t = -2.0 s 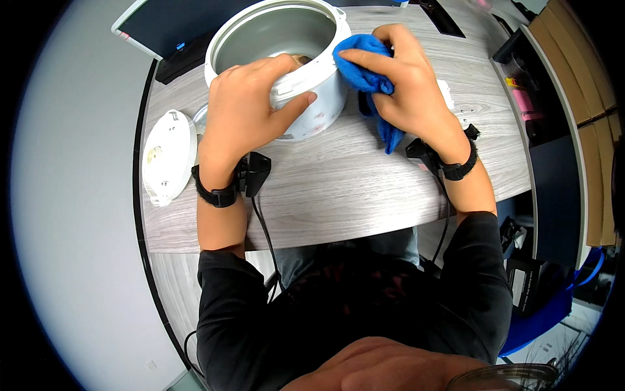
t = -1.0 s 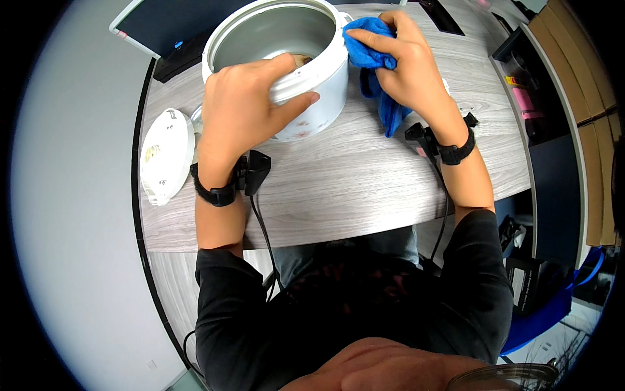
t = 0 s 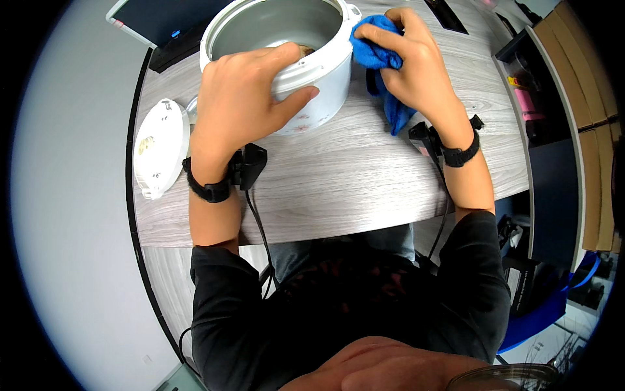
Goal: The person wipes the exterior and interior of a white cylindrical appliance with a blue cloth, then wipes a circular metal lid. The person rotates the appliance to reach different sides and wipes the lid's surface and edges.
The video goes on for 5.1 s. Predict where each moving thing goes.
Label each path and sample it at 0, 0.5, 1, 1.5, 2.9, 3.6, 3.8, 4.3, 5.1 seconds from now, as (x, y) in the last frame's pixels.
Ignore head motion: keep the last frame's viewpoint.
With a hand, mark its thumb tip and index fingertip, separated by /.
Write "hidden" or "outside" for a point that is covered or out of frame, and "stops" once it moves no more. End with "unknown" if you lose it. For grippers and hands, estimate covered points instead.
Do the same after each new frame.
blue cloth: (380, 60) (372, 82) (364, 94) (370, 88) (350, 84) (383, 65) (380, 63) (391, 46) (400, 49)
left hand: (311, 89)/(291, 69) (309, 90)/(293, 67) (315, 86)/(299, 63) (315, 85)/(298, 63) (311, 86)/(301, 62) (315, 87)/(301, 62) (320, 85)/(304, 60) (322, 82)/(308, 60) (328, 81)/(311, 57)
right hand: (384, 55)/(356, 31) (383, 84)/(352, 60) (373, 96)/(342, 70) (376, 87)/(352, 60) (359, 90)/(327, 66) (391, 56)/(360, 22) (392, 54)/(359, 19) (394, 34)/(353, 16) (408, 34)/(361, 20)

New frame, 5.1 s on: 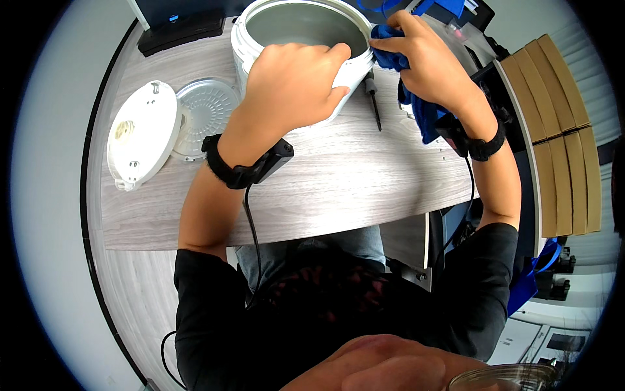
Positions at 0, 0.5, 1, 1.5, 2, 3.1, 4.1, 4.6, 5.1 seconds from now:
blue cloth: (401, 70) (399, 89) (390, 81) (410, 87) (392, 80) (388, 81) (396, 73) (383, 89) (379, 95)
left hand: (341, 87)/(332, 63) (339, 89)/(345, 40) (337, 89)/(344, 41) (337, 89)/(341, 43) (335, 88)/(342, 42) (339, 87)/(346, 35) (313, 89)/(304, 68) (345, 92)/(352, 58) (347, 88)/(354, 60)
right hand: (409, 60)/(375, 41) (397, 75)/(365, 54) (400, 81)/(359, 60) (407, 53)/(380, 39) (399, 76)/(367, 62) (398, 80)/(375, 68) (406, 56)/(386, 27) (388, 89)/(372, 62) (388, 94)/(365, 75)

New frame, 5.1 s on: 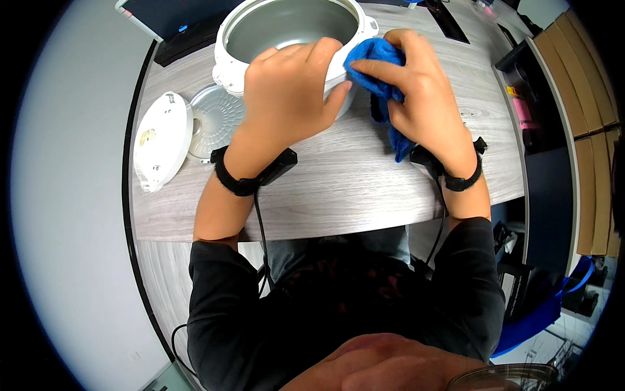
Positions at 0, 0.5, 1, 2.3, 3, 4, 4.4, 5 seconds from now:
blue cloth: (379, 86) (373, 88) (395, 76) (392, 67) (395, 67) (401, 67) (392, 80) (382, 97)
left hand: (343, 83)/(342, 51) (343, 81)/(343, 52) (321, 87)/(317, 62) (326, 82)/(315, 66) (333, 81)/(325, 61) (332, 84)/(323, 65) (336, 88)/(325, 64) (344, 86)/(330, 59)
right hand: (392, 85)/(358, 65) (382, 89)/(356, 68) (403, 74)/(374, 47) (402, 57)/(377, 30) (406, 65)/(378, 36) (410, 64)/(381, 37) (402, 81)/(371, 60) (398, 96)/(357, 66)

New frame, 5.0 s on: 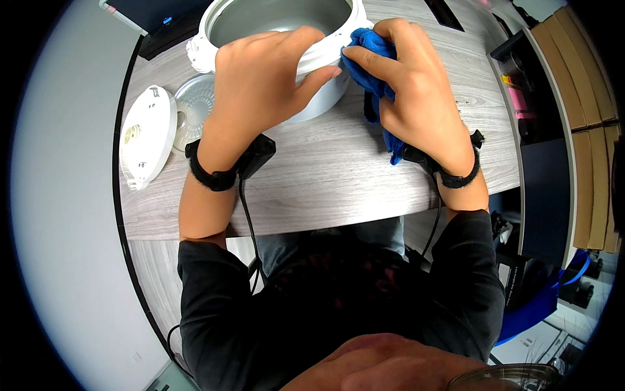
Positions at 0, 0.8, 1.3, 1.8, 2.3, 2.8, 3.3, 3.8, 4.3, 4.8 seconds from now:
blue cloth: (373, 82) (378, 55) (374, 39) (380, 50) (398, 39) (403, 41) (401, 46) (397, 44) (392, 46) (380, 53)
left hand: (332, 72)/(317, 43) (330, 68)/(317, 42) (335, 68)/(318, 44) (342, 68)/(321, 41) (342, 68)/(323, 40) (340, 63)/(323, 41) (345, 65)/(324, 42) (340, 61)/(320, 43) (306, 64)/(293, 50) (317, 69)/(311, 40)
right hand: (390, 81)/(346, 50) (389, 55)/(353, 28) (389, 33)/(353, 16) (395, 47)/(356, 25) (402, 22)/outside (406, 16)/outside (404, 24)/(366, 2) (404, 27)/(360, 4) (396, 12)/outside (394, 45)/(357, 14)

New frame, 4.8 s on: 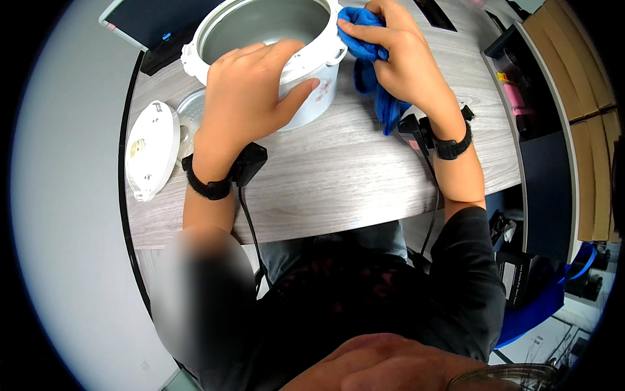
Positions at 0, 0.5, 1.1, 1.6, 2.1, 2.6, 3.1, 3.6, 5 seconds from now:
blue cloth: (369, 61) (369, 59) (372, 64) (373, 67) (372, 74) (366, 73) (369, 65) (362, 71) (371, 72)
left hand: (309, 81)/(302, 53) (304, 78)/(292, 61) (305, 79)/(292, 59) (307, 79)/(294, 58) (304, 78)/(294, 58) (303, 79)/(293, 58) (293, 87)/(288, 63) (308, 80)/(293, 59) (307, 77)/(295, 59)
right hand: (382, 52)/(344, 24) (381, 43)/(345, 15) (381, 46)/(352, 22) (380, 56)/(348, 34) (378, 71)/(344, 45) (381, 71)/(346, 45) (381, 60)/(349, 33) (374, 68)/(339, 51) (378, 67)/(349, 42)

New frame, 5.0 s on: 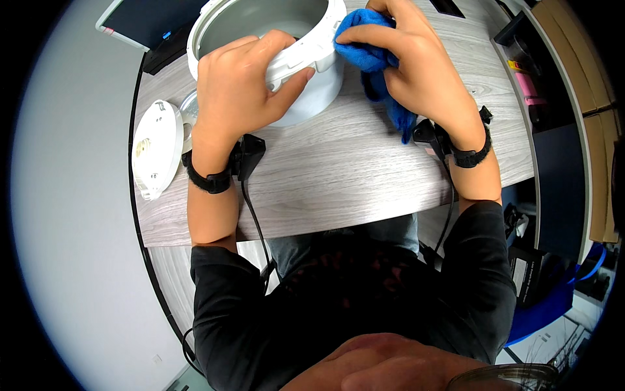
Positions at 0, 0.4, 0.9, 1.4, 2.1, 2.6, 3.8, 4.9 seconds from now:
blue cloth: (373, 61) (364, 59) (370, 61) (356, 72) (366, 69) (375, 60) (347, 91) (378, 64)
right hand: (380, 56)/(346, 30) (380, 60)/(339, 36) (380, 59)/(340, 35) (369, 69)/(328, 38) (386, 63)/(345, 24) (386, 53)/(348, 25) (359, 86)/(321, 63) (390, 59)/(360, 29)

